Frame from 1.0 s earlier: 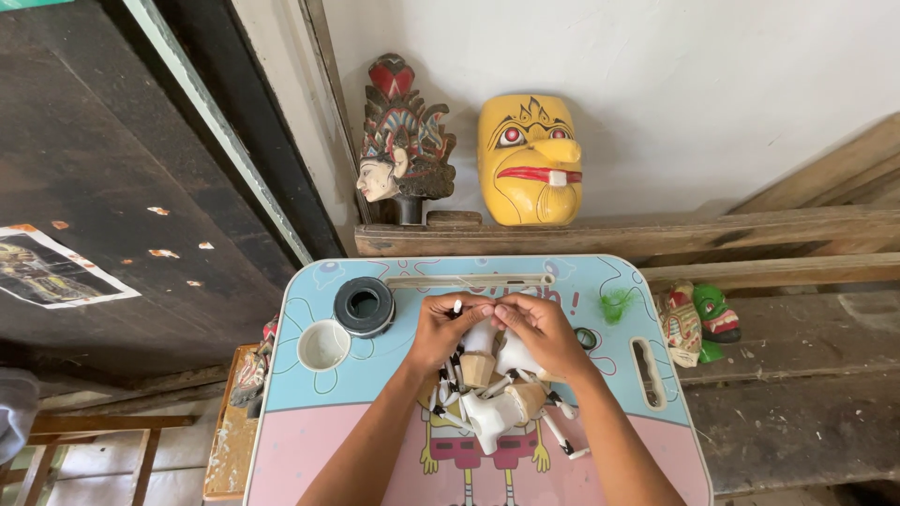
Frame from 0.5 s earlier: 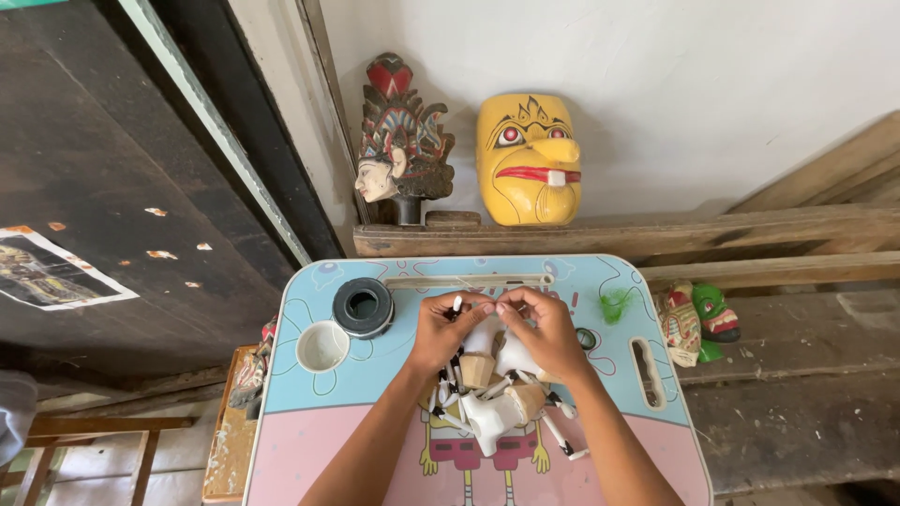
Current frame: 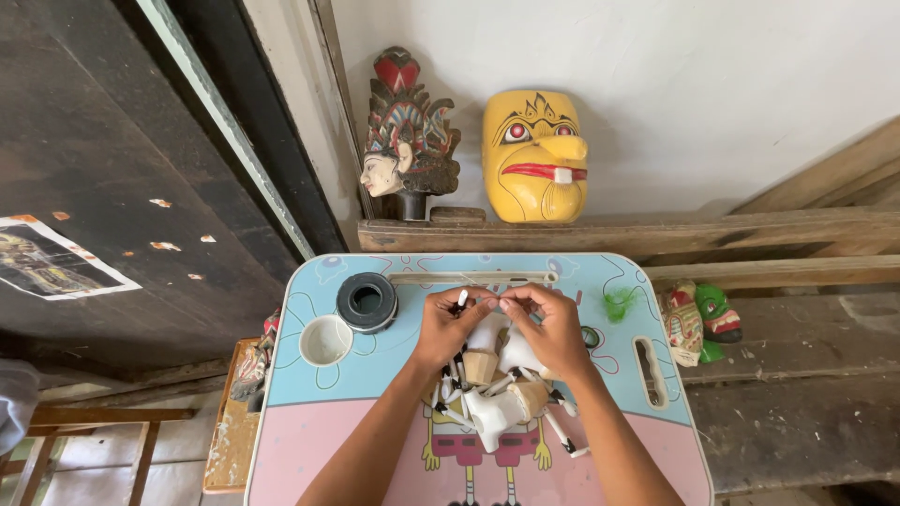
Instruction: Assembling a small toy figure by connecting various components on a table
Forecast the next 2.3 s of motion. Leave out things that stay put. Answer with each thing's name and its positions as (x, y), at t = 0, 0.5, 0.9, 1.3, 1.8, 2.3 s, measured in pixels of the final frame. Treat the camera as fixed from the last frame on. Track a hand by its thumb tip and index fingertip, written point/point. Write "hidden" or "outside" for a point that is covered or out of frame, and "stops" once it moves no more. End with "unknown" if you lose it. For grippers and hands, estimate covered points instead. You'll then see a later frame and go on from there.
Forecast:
small white toy limb: (463, 299) (469, 283) (486, 288) (490, 294) stops
left hand: (499, 301)/(497, 295) (468, 287)/(488, 294) (486, 295)/(502, 287) (492, 298)/(507, 293) (495, 298)/(511, 288) (501, 300)/(513, 289)
right hand: (505, 301)/(498, 296) (511, 299)/(505, 297) (514, 297)/(510, 297) (512, 301)/(508, 301) (516, 298)/(517, 298) (515, 299)/(515, 298)

